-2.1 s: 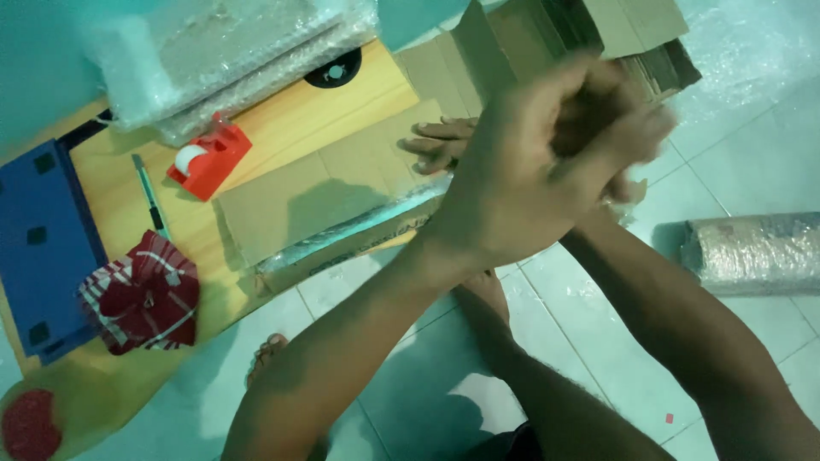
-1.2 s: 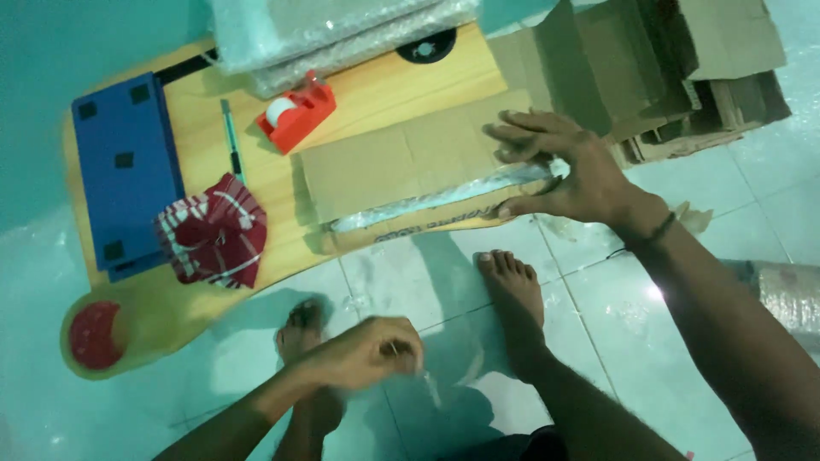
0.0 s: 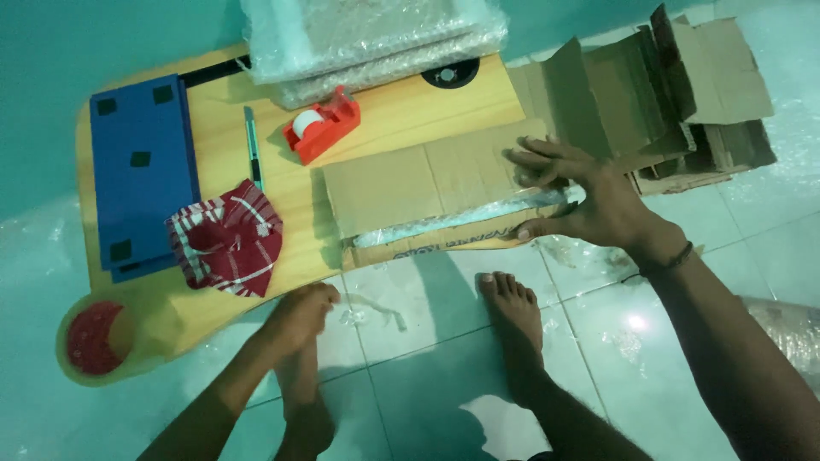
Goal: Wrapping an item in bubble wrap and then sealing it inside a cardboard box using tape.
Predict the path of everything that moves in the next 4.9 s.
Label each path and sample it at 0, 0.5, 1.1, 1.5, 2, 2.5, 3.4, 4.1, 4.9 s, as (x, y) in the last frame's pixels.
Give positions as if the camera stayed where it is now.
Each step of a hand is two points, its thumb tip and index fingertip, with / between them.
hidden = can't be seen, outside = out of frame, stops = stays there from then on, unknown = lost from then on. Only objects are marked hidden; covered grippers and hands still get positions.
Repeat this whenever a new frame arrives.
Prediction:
flat cardboard package: (442, 195) (445, 193) (438, 186) (438, 184) (442, 186) (448, 179) (464, 171) (462, 167) (454, 163)
twisted clear tape strip: (377, 309) (356, 312) (380, 335) (393, 347) stops
left hand: (322, 316)/(338, 307) (338, 327)/(354, 320) (416, 358)/(400, 306) (443, 352)/(456, 336) (389, 341)/(390, 338) (377, 304)/(384, 295) (416, 240)/(410, 235) (397, 234)/(414, 233) (401, 230)/(426, 219)
right hand: (529, 246)/(539, 205) (548, 188)/(502, 139) (543, 179)/(496, 122) (544, 178)/(495, 123) (548, 180)/(512, 143) (547, 141)/(517, 119) (464, 260)/(469, 232) (424, 276)/(430, 272) (449, 256)/(444, 242)

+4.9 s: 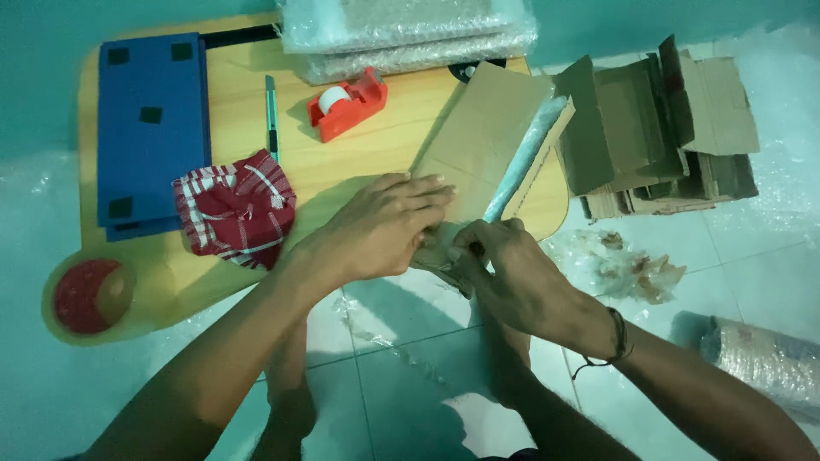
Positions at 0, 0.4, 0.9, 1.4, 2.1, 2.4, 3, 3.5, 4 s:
flat cardboard package: (487, 169) (483, 169) (476, 161) (478, 164) (474, 164) (470, 165) (472, 167) (477, 171) (476, 164)
brownish used tape strip: hidden hidden hidden hidden (471, 249) (469, 237) (477, 214) (514, 139) (520, 132)
left hand: (418, 230)/(443, 221) (432, 238)/(427, 234) (440, 268)/(435, 226) (448, 269)/(435, 227) (451, 269)/(445, 210) (450, 271)/(449, 211) (449, 272)/(445, 217) (442, 270)/(447, 221) (530, 272)/(453, 206)
right hand: (466, 261)/(461, 247) (467, 276)/(468, 256) (469, 268)/(470, 257) (481, 264)/(480, 254) (490, 236)/(487, 233) (494, 221)/(498, 213) (512, 183)/(526, 179) (564, 97)/(583, 82) (571, 99)/(594, 94)

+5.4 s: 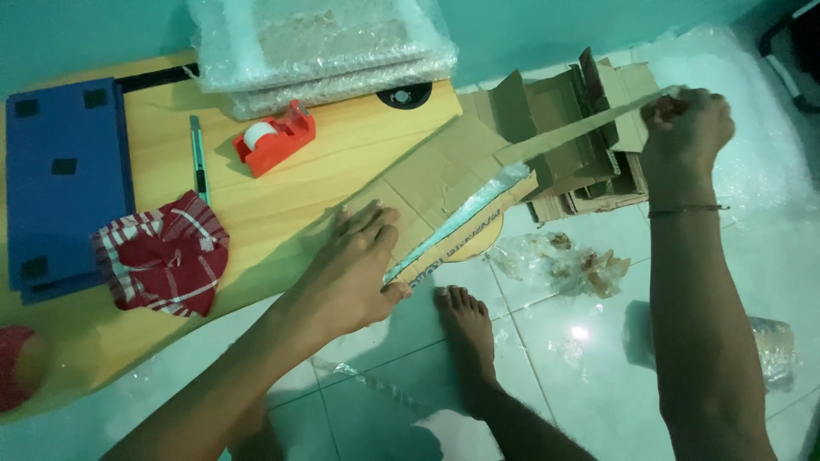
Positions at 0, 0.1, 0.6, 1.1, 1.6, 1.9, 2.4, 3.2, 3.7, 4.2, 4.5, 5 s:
flat cardboard package: (438, 202) (440, 203) (441, 216) (437, 214) (442, 216) (439, 217) (406, 215) stops
brownish used tape strip: (583, 125) (587, 127) (760, 70) (564, 270) (544, 288) (535, 301) stops
left hand: (406, 288)/(393, 241) (405, 288)/(392, 243) (398, 291)/(393, 245) (404, 291)/(392, 253) (405, 292)/(395, 253) (399, 289)/(392, 252) (346, 256)/(347, 229) (345, 257)/(351, 227) (343, 259)/(349, 230) (381, 246)/(374, 219) (376, 243)/(371, 219) (367, 241)/(371, 215)
right hand: (690, 93)/(692, 92) (697, 99)/(702, 96) (813, 112)/(800, 94) (517, 289)/(519, 298) (553, 268)/(546, 275) (531, 231)/(552, 196) (497, 222)/(486, 210) (499, 235)/(501, 219) (488, 250)/(500, 233) (484, 250)/(495, 238) (407, 262)/(408, 207) (411, 256)/(412, 217)

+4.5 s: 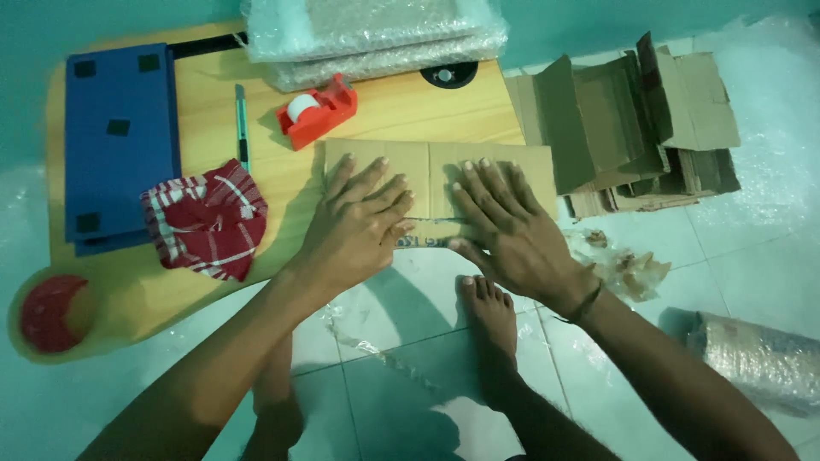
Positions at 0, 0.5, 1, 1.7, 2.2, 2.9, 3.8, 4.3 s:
flat cardboard package: (438, 196) (444, 194) (430, 200) (410, 205) stops
red tape dispenser: (318, 114) (318, 114) (334, 107) (444, 168) (452, 179) stops
left hand: (417, 220)/(413, 196) (406, 217)/(412, 192) (331, 133)/(313, 100) (438, 194)/(420, 147) (425, 203)/(435, 141) (445, 195)/(438, 155) (444, 202)/(442, 161) (443, 202)/(439, 165)
right hand: (446, 242)/(452, 186) (451, 236)/(454, 196) (433, 245)/(439, 211) (429, 238)/(442, 225) (465, 185)/(469, 160) (510, 167)/(511, 174) (501, 168)/(501, 171) (500, 177)/(497, 182)

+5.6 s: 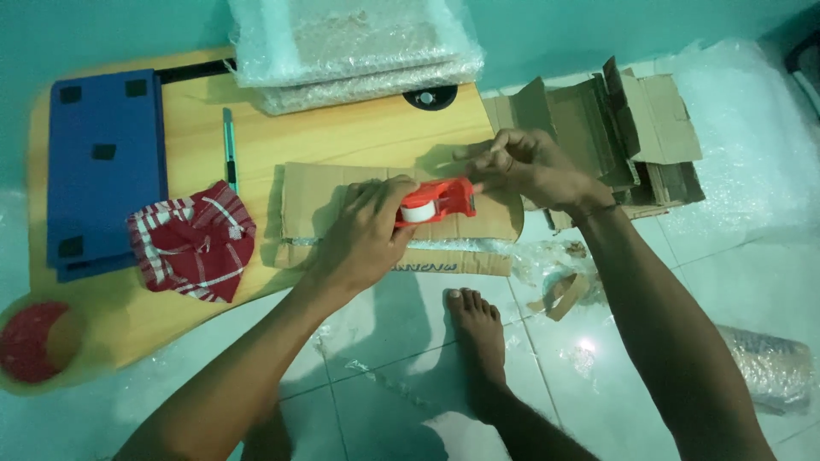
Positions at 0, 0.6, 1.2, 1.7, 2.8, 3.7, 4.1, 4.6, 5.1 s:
red tape dispenser: (434, 202) (429, 189) (390, 126) (379, 125) stops
small piece of clear tape: (478, 177) (510, 139) (466, 168) (454, 177) (464, 179) (468, 184) (402, 256) (402, 253) (398, 250)
left hand: (421, 217)/(418, 176) (417, 207)/(408, 169) (374, 145)/(363, 119) (436, 175)/(442, 149) (455, 170)/(460, 175) (456, 189)/(455, 195) (399, 260)/(395, 254) (401, 259)/(397, 255) (395, 276)/(390, 266)
right hand: (487, 158)/(483, 166) (441, 269)/(511, 137) (449, 255)/(467, 167) (453, 258)/(469, 174) (446, 260)/(465, 171) (460, 261)/(482, 138) (435, 263)/(444, 224) (440, 261)/(422, 228) (433, 259)/(413, 242)

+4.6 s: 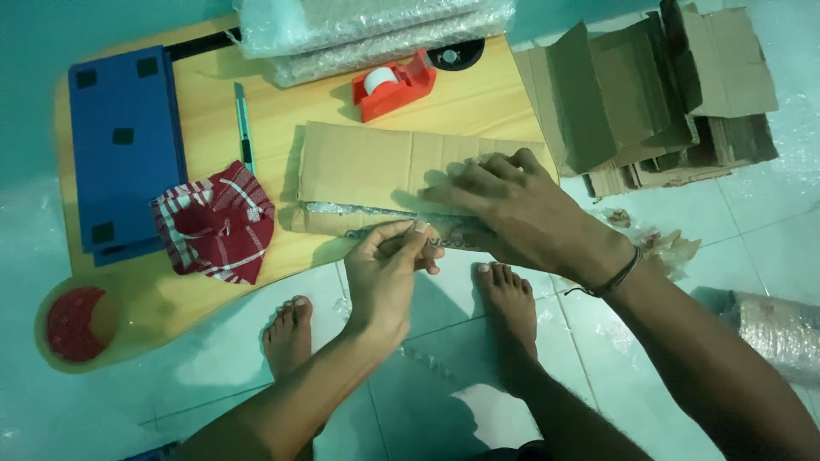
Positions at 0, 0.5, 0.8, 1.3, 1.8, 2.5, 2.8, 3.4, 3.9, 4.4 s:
flat cardboard package: (416, 190) (415, 189) (410, 191) (411, 188) (404, 187) (401, 192) (407, 186) (400, 182) stops
packing tape roll with red core: (82, 324) (82, 324) (82, 324) (82, 324) (82, 324) (82, 324) (82, 324) (101, 291) (334, 254) (395, 224)
left hand: (420, 229)/(416, 225) (413, 248)/(409, 237) (427, 240)/(430, 211) (427, 228)/(424, 223) (427, 234)/(428, 216) (263, 242)/(256, 214) (314, 320)/(304, 296) (313, 330)/(305, 301) (342, 301)/(348, 176) (372, 302)/(365, 178)
right hand: (461, 232)/(442, 197) (454, 230)/(433, 212) (449, 235)/(445, 201) (451, 237)/(436, 195) (436, 221)/(454, 192) (451, 170)/(465, 190) (446, 179)/(454, 170) (460, 140)/(466, 129) (401, 264)/(370, 215) (477, 213)/(437, 188)

